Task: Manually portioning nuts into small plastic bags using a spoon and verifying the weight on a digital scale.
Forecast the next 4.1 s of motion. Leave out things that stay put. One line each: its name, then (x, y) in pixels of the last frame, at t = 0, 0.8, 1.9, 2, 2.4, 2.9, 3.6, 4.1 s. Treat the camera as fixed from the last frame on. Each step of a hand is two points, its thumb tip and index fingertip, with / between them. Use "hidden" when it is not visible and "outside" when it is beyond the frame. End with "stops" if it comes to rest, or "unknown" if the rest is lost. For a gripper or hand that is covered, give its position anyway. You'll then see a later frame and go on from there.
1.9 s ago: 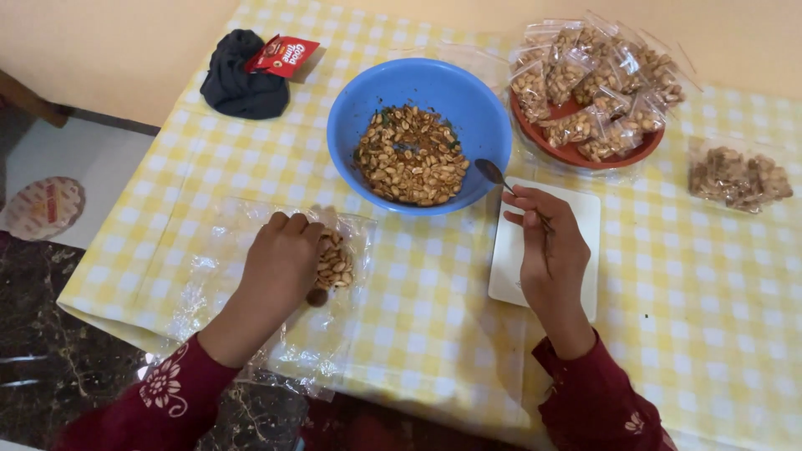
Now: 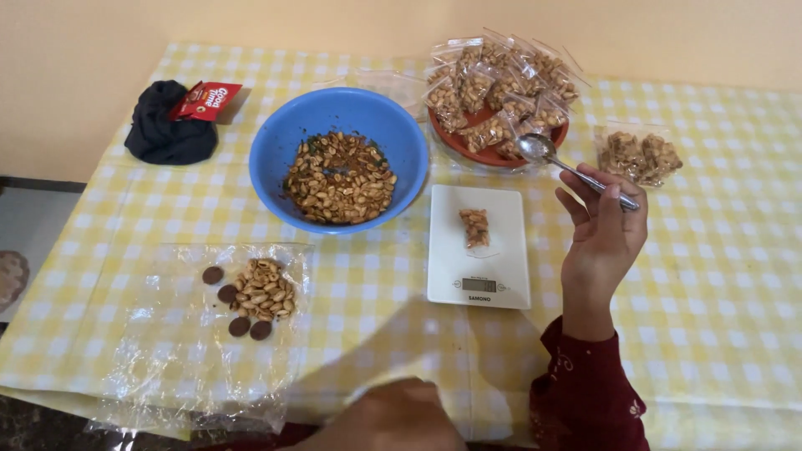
metal spoon: (576, 174) (587, 175) (596, 177) (594, 179) (590, 179) (585, 180) (548, 189) (490, 151)
small clear bag of nuts: (475, 231) (475, 231) (475, 231) (475, 231) (479, 229) (487, 239) (427, 220) (405, 206)
large clear plastic bag with peanuts and cookies: (211, 332) (236, 327) (190, 303) stops
left hand: outside (179, 238)/(187, 237) (447, 257)/(472, 237) (453, 251)/(468, 231) (459, 251)/(467, 231) (482, 246)/(494, 233) (421, 197)/(442, 201) (390, 184)/(431, 178)
right hand: (616, 187)/(603, 180) (626, 189)/(616, 183) (639, 189)/(621, 181) (637, 187)/(620, 180) (638, 189)/(620, 182) (633, 190)/(614, 182) (590, 187)/(577, 184) (531, 132)/(530, 121)

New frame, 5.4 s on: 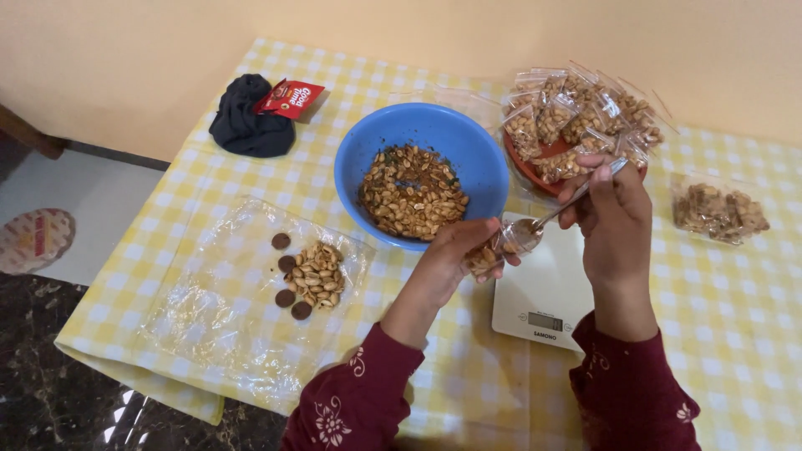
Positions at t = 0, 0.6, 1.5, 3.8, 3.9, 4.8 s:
metal spoon: (566, 203) (534, 169) (772, 147) hidden hidden (629, 209)
small clear bag of nuts: (489, 252) (500, 255) (550, 260) (529, 255) (525, 251) (526, 268)
left hand: (494, 222)/(515, 243) (505, 229)/(524, 235) (555, 277)/(550, 244) (535, 266)/(529, 242) (530, 263)/(526, 234) (529, 245)/(536, 227)
right hand: (603, 168)/(580, 166) (573, 166)/(547, 160) outside unknown

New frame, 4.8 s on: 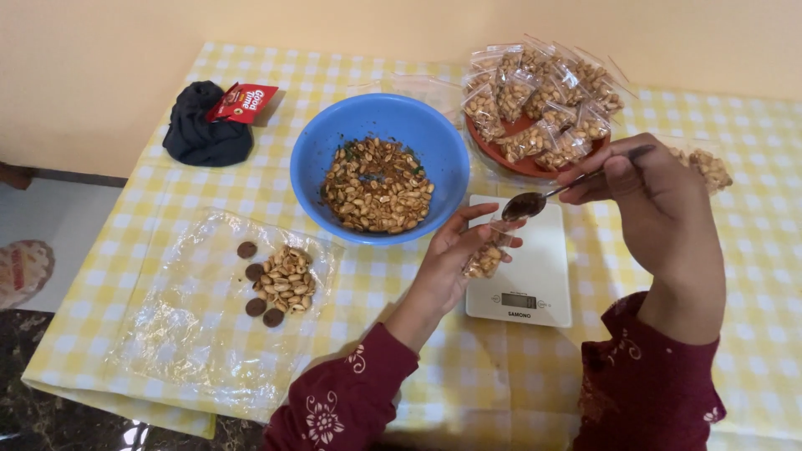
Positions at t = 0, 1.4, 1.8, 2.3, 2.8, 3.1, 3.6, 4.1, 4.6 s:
metal spoon: (576, 183) (537, 167) (472, 177) (598, 145) (625, 141) (648, 139) (686, 138) stops
small clear bag of nuts: (489, 252) (478, 261) (475, 251) (520, 242) (522, 234) stops
left hand: (489, 229)/(497, 210) (480, 232)/(498, 217) (505, 247)/(501, 228) (526, 250)/(516, 225) (518, 264)/(514, 230) (526, 274)/(515, 227) (526, 268)/(507, 219) stops
right hand: (611, 154)/(578, 173) (577, 136)/(555, 147) (481, 175)/(458, 170) (635, 146)/(604, 146) (670, 142)/(630, 142) (695, 147)/(658, 140) (740, 142)/(704, 135) stops

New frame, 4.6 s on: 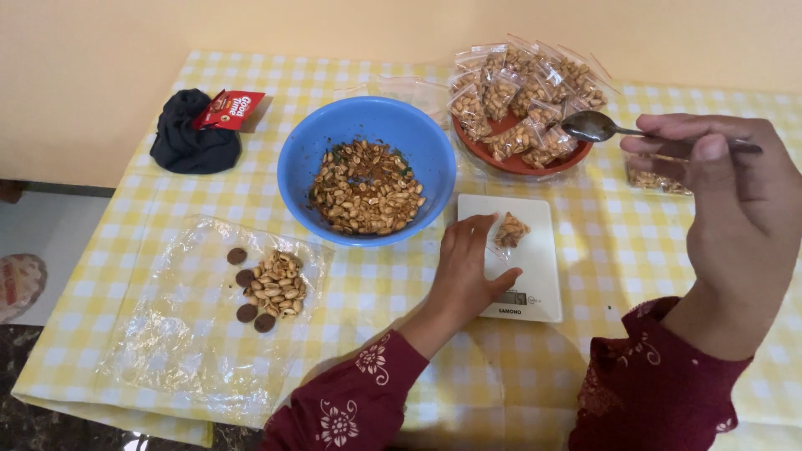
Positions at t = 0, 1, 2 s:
metal spoon: (657, 135) (641, 142) (549, 177)
small clear bag of nuts: (509, 233) (496, 233) (466, 244)
left hand: (516, 272)/(496, 218) (507, 249)/(484, 207) (459, 216)/(474, 206)
right hand: (707, 135)/(674, 131) (694, 140)/(663, 133) (578, 152)/(559, 165)

